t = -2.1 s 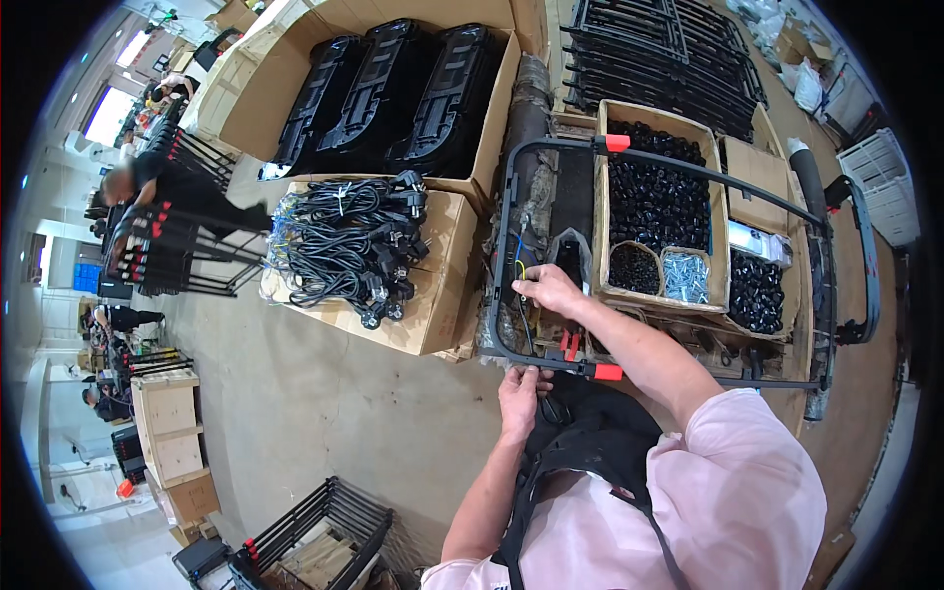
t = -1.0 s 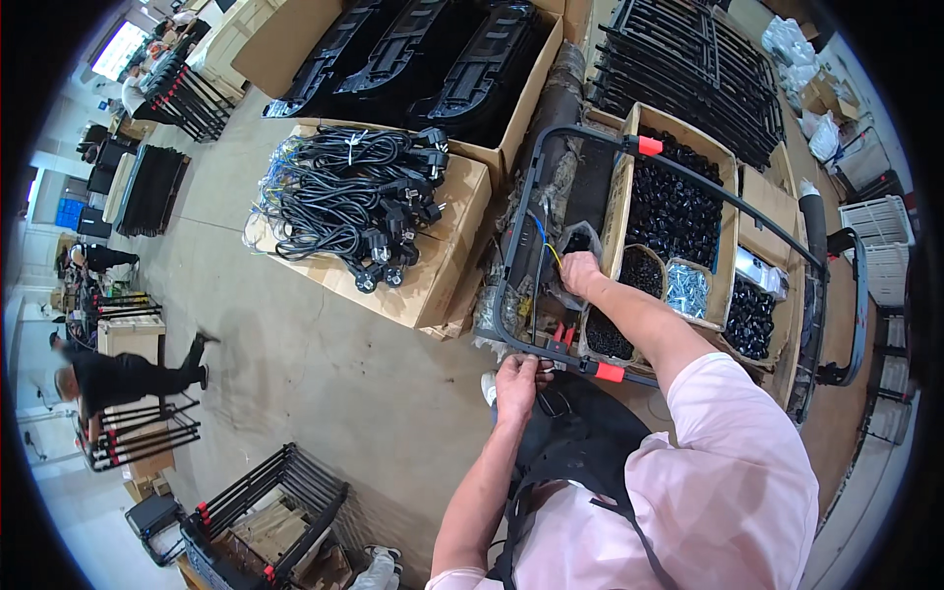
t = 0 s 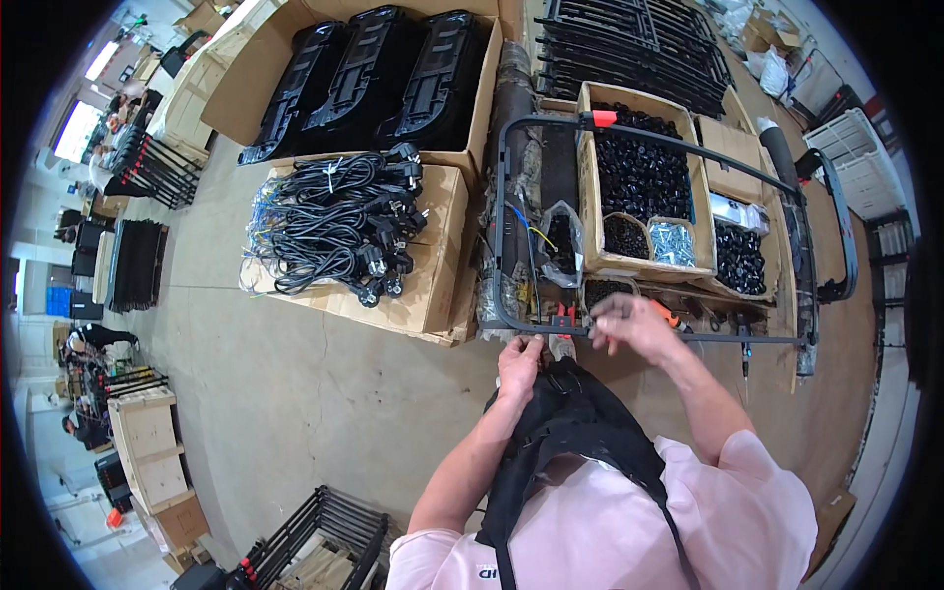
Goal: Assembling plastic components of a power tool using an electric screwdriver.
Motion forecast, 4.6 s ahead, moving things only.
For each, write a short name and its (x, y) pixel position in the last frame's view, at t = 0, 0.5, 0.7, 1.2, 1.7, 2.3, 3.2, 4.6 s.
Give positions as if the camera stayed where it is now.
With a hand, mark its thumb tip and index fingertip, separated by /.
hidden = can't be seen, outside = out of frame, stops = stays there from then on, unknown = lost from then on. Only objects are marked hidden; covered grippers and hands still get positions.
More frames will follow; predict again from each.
black power cord with colored wire ends: (535, 305) (537, 314) (538, 315) (535, 346) (524, 353) (519, 351) (520, 354) (531, 352)
red-handled pliers: (565, 317) (565, 317) (565, 317) (565, 317) (565, 317) (565, 317) (565, 317) (549, 375)
small black cord clip: (594, 314) (541, 346) (541, 347) (529, 345) (522, 351) (518, 352) hidden hidden
left hand: (538, 336)/(540, 343) (534, 334)/(534, 339) (535, 334)/(536, 338) (535, 350)/(537, 356) (523, 364)/(525, 355) (518, 360)/(522, 355) (514, 360)/(521, 362) (531, 353)/(538, 360)
right hand: (599, 321)/(594, 314) (544, 335)/(541, 337) (543, 334)/(537, 335) (537, 344)/(522, 332) (540, 349)/(529, 345) (528, 357)/(524, 349) (536, 374)/(534, 357) (564, 402)/(569, 367)

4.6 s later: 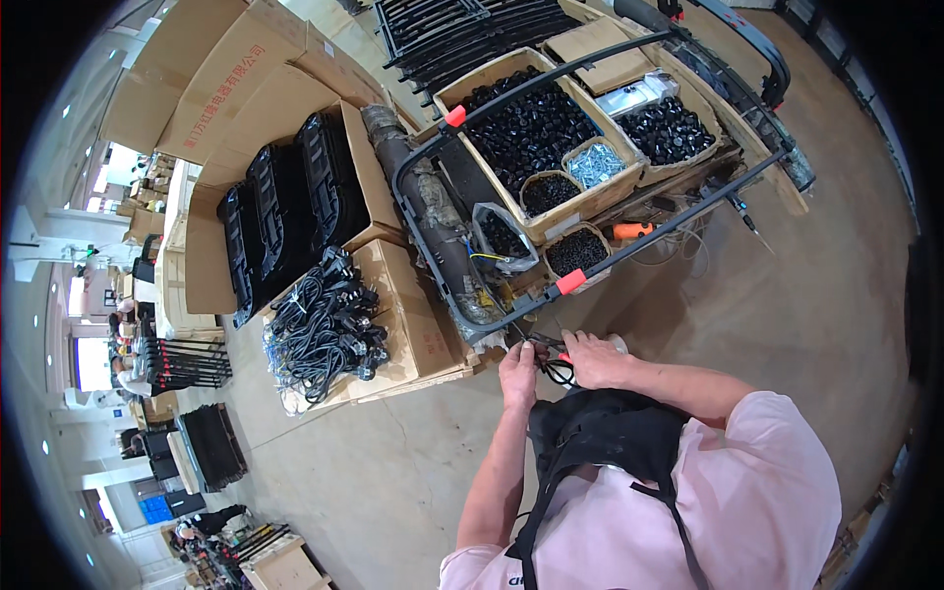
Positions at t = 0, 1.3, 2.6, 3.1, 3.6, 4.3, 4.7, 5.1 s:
black power cord with colored wire ends: (528, 341) (499, 324) (503, 332) (519, 344) (518, 340) (513, 335) (521, 313) (521, 313)
red-handled pliers: (553, 351) (535, 364) (523, 365) (532, 355) (563, 347) (545, 305) (546, 294) (546, 294)
left hand: (527, 342)/(539, 344) (504, 294)/(490, 298) (508, 286)/(499, 298) (505, 284)/(498, 295) (506, 286)/(499, 295) (505, 295)/(497, 309) (389, 248)/(375, 240) (297, 254)/(281, 254)
right hand: (581, 366)/(569, 333) (552, 376)/(534, 332) (532, 373)/(527, 333) (538, 380)/(530, 332) (579, 362)/(578, 349) (540, 317)/(545, 309) (551, 320)/(554, 325) (612, 309)/(607, 312)

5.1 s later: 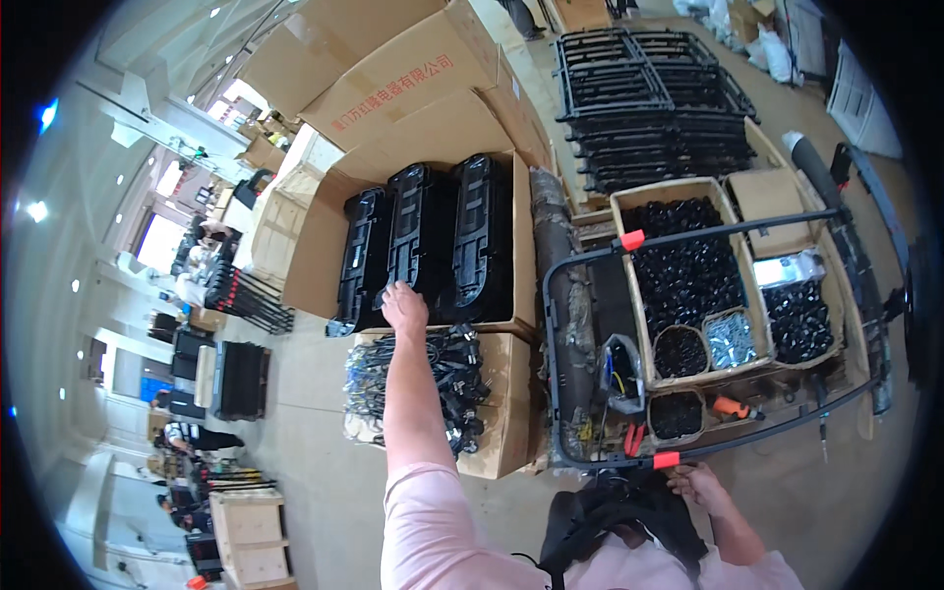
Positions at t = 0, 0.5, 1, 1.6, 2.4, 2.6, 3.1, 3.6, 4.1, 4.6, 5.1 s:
black vented plastic cover: (407, 229) (405, 208) (589, 355) (577, 354) stops
orange power screwdriver: (732, 407) (732, 407) (732, 407) (732, 407) (732, 407) (732, 407) (737, 408) (759, 436) (815, 446) (740, 376) (699, 396)
handful of small black screws: hidden hidden hidden hidden hidden (670, 425) (672, 422) (678, 419) (678, 408) (652, 421) (621, 433)
left hand: (419, 296)/(402, 288) (415, 314)/(410, 314) (565, 457)/(557, 447) (600, 436)/(598, 429) (664, 428)/(675, 416) (664, 422)/(670, 414) (682, 408)/(678, 416) (694, 401)/(692, 417) (688, 381)/(700, 388) (642, 394)/(658, 389) (609, 410)/(622, 409)
right hand: (679, 469)/(674, 468) (675, 408)/(677, 395) (601, 385)/(615, 363) (646, 379)/(654, 358) (732, 458)/(727, 457) (710, 426)/(705, 426) (718, 396)/(714, 403) (755, 430)/(754, 420) (794, 450)/(813, 411) (721, 393)/(724, 347) (679, 410)/(680, 368)

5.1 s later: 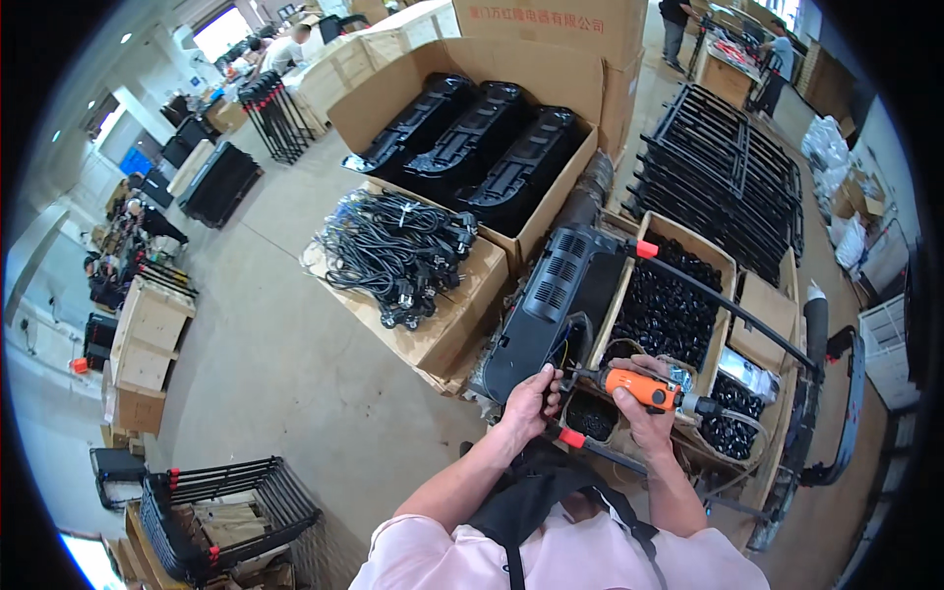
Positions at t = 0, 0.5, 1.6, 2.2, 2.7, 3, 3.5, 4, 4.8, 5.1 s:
orange power screwdriver: (642, 389) (601, 360) (565, 283) (550, 281) (545, 279) (543, 277) (593, 365) (596, 422) (588, 439) (578, 437)
handful of small black screws: (547, 395) (533, 370) hidden hidden (519, 371) (525, 394) (530, 404) (537, 428) hidden hidden
left hand: (549, 368)/(560, 374) (538, 340)/(551, 346) (528, 323)/(525, 310) (531, 325)/(527, 308) (519, 350)/(529, 351) (535, 369)/(545, 376) (539, 380)/(548, 386) (542, 399)/(554, 406) (508, 393)/(521, 393) (541, 400)/(549, 388)
right hand: (618, 393)/(637, 360) (578, 364)/(600, 334) (541, 290)/(556, 265) (532, 291)/(544, 267) (526, 292)/(532, 276) (527, 292)/(533, 273) (569, 371)/(586, 341) (574, 431)/(589, 398) (567, 445)/(577, 417) (557, 446)/(565, 418)

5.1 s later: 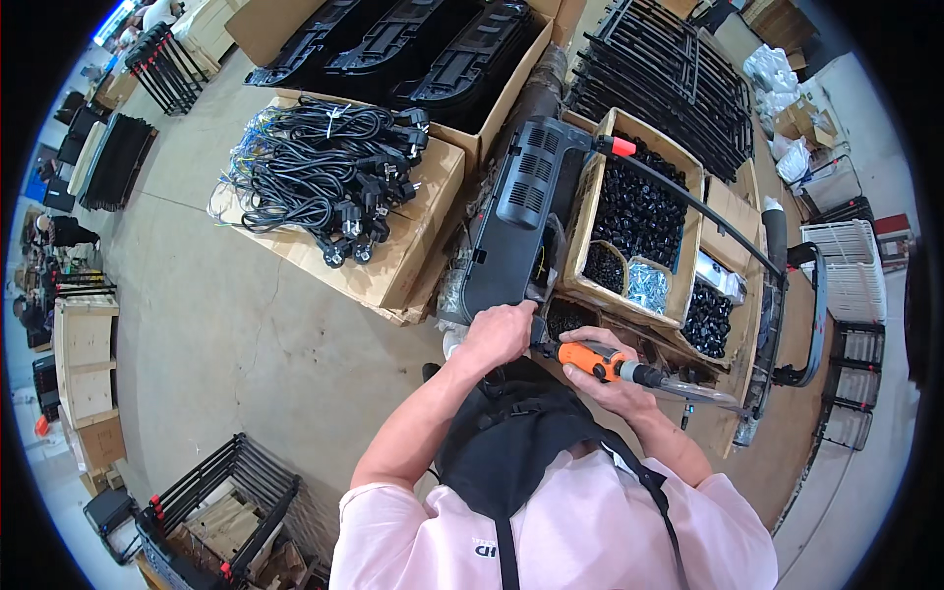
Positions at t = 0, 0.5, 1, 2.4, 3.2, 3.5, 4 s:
orange power screwdriver: (594, 361) (574, 375) (587, 362) (532, 358) (548, 339) (546, 320) (511, 280)
handful of small black screws: hidden hidden (500, 376) (489, 372) (481, 344) (483, 331) (488, 344)
left hand: (526, 318)/(530, 303) (505, 312)/(513, 321) (500, 344)/(512, 348) (495, 346)/(508, 351) (481, 312)/(495, 323) (478, 299)/(496, 305) (486, 312)/(505, 316)
right hand: (569, 373)/(572, 340) (550, 379)/(551, 355) (557, 374)/(559, 340) (504, 362)/(514, 336) (517, 345)/(535, 307) (514, 328)/(531, 288) (485, 291)/(494, 255)

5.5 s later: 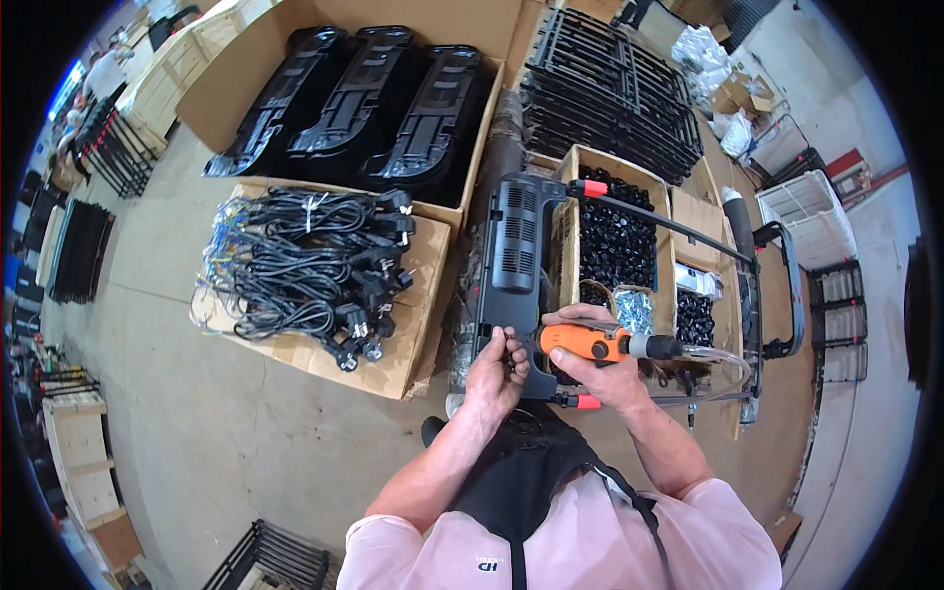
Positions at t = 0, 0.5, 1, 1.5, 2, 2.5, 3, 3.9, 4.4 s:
orange power screwdriver: (586, 342) (650, 246) (617, 158) (593, 160) (591, 160) (605, 154) (583, 142) (554, 144) (568, 143)
handful of small black screws: (510, 363) (585, 284) (581, 283) (563, 251) (562, 243) (547, 217) (562, 216) (570, 249) (555, 245)
left hand: (494, 329)/(510, 334) (570, 263)/(588, 267) (580, 262)/(590, 265) (558, 228)/(565, 230) (553, 220)/(559, 221) (530, 193)/(540, 194) (551, 197)/(561, 196) (564, 227)/(574, 229) (549, 219)/(560, 220)
right hand: (557, 357)/(565, 313) (629, 252)/(635, 222) (600, 164)/(599, 149) (581, 174)/(579, 158) (580, 174)/(577, 162) (590, 165)/(583, 144) (565, 153)/(563, 133) (541, 161)/(539, 150) (549, 155)/(545, 137)

